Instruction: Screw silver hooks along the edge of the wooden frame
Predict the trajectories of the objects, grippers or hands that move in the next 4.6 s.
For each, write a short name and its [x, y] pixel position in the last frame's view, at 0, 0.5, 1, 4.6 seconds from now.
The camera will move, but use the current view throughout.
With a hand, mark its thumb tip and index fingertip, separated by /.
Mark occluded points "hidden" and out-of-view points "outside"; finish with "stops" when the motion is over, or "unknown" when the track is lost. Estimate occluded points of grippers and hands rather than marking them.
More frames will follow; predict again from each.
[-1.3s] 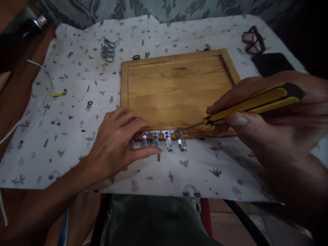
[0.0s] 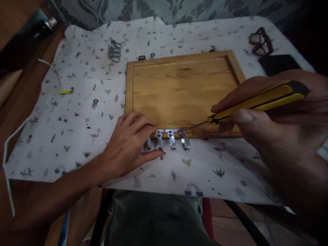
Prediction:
yellow and black screwdriver: [256, 103] [255, 103] [255, 103] [232, 109]
left hand: [165, 151]/[158, 133] [166, 150]/[158, 132] [165, 150]/[158, 132] [112, 97]/[127, 87]

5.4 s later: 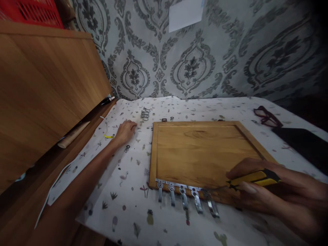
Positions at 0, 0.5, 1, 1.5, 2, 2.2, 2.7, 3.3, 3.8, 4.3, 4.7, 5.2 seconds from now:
yellow and black screwdriver: [247, 181] [246, 180] [253, 182] [254, 182] [256, 184] [256, 183] [256, 183] [257, 184] [256, 184] [255, 184] [257, 185] [279, 191]
left hand: [138, 129]/[137, 126] [139, 129]/[137, 128] [137, 128]/[138, 129] [202, 193]/[200, 198] [204, 191]/[204, 196] [207, 190]/[205, 197] [209, 193]/[208, 198] [213, 190]/[207, 192] [218, 225]/[204, 188] [218, 224]/[200, 193] [219, 222]/[200, 193] [221, 223]/[200, 197]

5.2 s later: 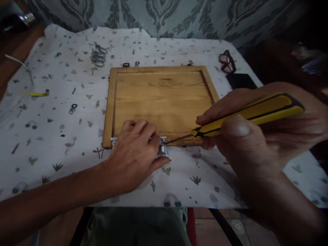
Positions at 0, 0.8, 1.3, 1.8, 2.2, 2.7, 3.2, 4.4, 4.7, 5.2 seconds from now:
yellow and black screwdriver: [243, 118] [229, 123] [227, 124] [226, 127] [222, 131] [209, 132] [210, 130] [207, 129] [218, 131] [216, 131]
right hand: [212, 113]/[205, 117] [187, 132]/[192, 112] [187, 138]/[190, 108] [179, 140]/[184, 127] [197, 133]/[191, 123] [206, 143]/[201, 110] [213, 133]/[208, 115] [230, 125]/[220, 99] [234, 132]/[241, 106] [241, 127]/[234, 109]

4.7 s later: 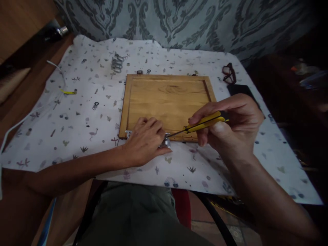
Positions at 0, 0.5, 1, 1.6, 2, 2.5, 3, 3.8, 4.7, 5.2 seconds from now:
yellow and black screwdriver: [202, 124] [202, 124] [197, 130] [190, 125] [196, 123] [195, 126] [195, 127] [194, 127] [191, 130] [190, 129]
right hand: [210, 124]/[214, 111] [214, 122]/[211, 112] [211, 130]/[201, 115] [203, 124]/[196, 105] [208, 122]/[203, 109] [199, 130]/[199, 104] [194, 132]/[197, 114] [204, 131]/[197, 110] [177, 137]/[185, 125] [181, 136]/[181, 121]

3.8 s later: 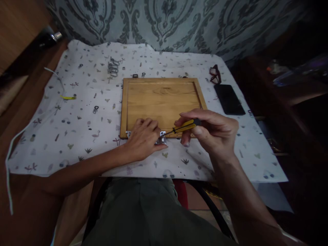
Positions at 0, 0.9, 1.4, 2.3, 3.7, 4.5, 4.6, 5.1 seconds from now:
yellow and black screwdriver: [183, 127] [182, 129] [181, 128] [194, 128] [185, 129] [186, 130] [187, 130] [188, 127]
right hand: [191, 129]/[185, 114] [171, 135]/[177, 125] [175, 134]/[174, 122] [186, 129]/[189, 121] [171, 137]/[182, 129] [175, 135]/[180, 131] [176, 135]/[179, 130] [177, 129]/[177, 127]

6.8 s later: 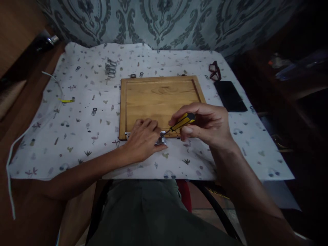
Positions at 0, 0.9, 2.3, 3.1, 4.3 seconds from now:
yellow and black screwdriver: [180, 123] [185, 123] [183, 125] [185, 128] [189, 127]
right hand: [179, 127]/[175, 117] [180, 128]/[181, 119] [179, 134]/[176, 117] [176, 137]/[174, 124] [178, 140]/[182, 125]

